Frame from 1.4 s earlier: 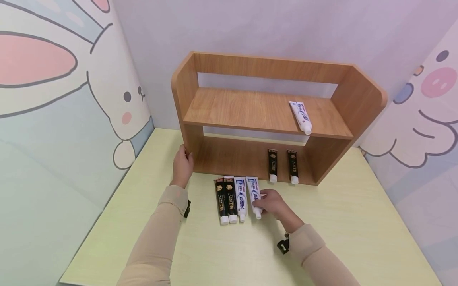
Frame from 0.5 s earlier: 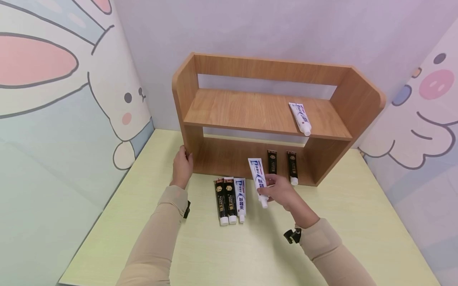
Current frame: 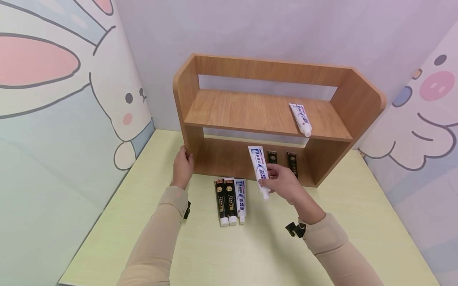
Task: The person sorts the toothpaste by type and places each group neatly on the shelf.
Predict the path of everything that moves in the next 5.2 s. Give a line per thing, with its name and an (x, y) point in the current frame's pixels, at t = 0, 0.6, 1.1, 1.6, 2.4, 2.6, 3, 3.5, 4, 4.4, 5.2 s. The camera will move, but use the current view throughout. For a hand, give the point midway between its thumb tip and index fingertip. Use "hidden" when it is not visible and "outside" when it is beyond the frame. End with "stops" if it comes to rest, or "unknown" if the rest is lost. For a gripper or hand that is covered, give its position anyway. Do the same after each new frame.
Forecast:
white and blue toothpaste tube: (260, 171) (260, 160) (260, 154) (266, 136) (268, 117) stops
right hand: (263, 175) (264, 164) (264, 158) (268, 138) (269, 117) (270, 116) (270, 114) (269, 116) (270, 116) (273, 114) (273, 131)

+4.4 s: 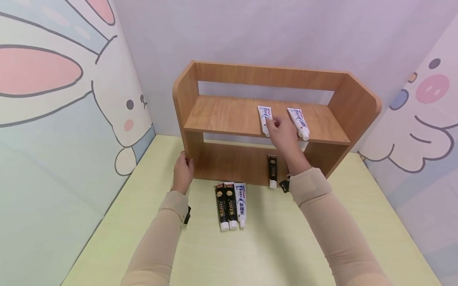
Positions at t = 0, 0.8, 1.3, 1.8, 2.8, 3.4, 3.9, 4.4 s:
right hand: (271, 117) (271, 134) (268, 154) (263, 163) (249, 185) (246, 195) (245, 200) (242, 206)

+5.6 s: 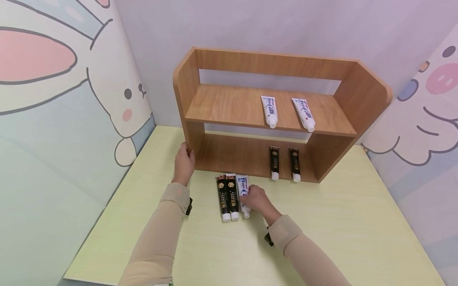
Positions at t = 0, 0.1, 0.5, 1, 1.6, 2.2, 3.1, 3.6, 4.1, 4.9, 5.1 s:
white and blue toothpaste tube: (244, 196) (244, 196) (244, 196) (245, 194) (245, 188) (244, 181) (239, 168) (238, 154) (238, 136) (240, 113) (240, 112)
right hand: (244, 198) (245, 197) (247, 196) (248, 194) (247, 187) (245, 180) (241, 167) (239, 152) (239, 132) (240, 111) (240, 109)

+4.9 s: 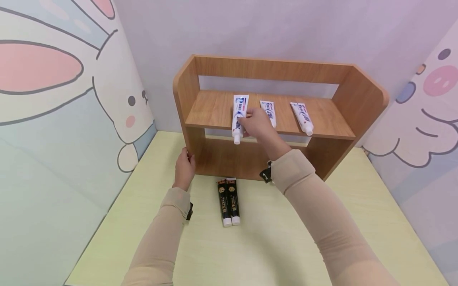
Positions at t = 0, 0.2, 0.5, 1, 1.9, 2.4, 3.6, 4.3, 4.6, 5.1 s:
right hand: (239, 116) (239, 114) (240, 113) (241, 113) (242, 112) (240, 110) (242, 125) (239, 149) (238, 159) (237, 177)

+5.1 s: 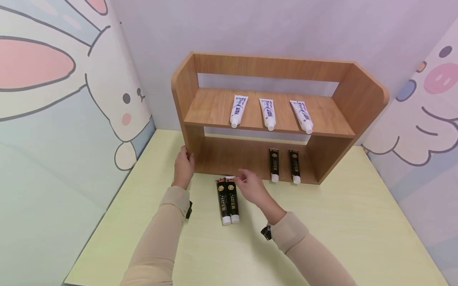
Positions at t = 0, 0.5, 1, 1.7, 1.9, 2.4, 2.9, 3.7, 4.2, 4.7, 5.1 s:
black toothpaste tube with white cap: (233, 199) (233, 199) (233, 199) (232, 201) (232, 201) (233, 201) (235, 201) (239, 194) (243, 185) (248, 178) (250, 172)
right hand: (236, 176) (236, 190) (235, 198) (234, 208) (235, 208) (235, 209) (237, 209) (242, 201) (245, 192) (249, 185) (251, 177)

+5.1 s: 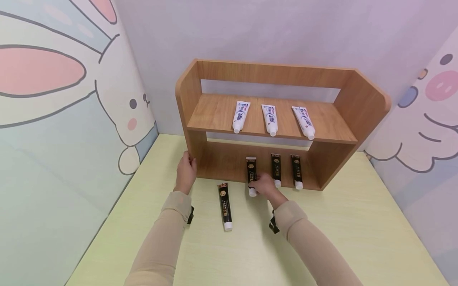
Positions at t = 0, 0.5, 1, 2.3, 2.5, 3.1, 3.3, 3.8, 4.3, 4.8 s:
right hand: (253, 182) (256, 178) (255, 177) (256, 172) (256, 174) (255, 170) (253, 170) (246, 173) (237, 183) (231, 194)

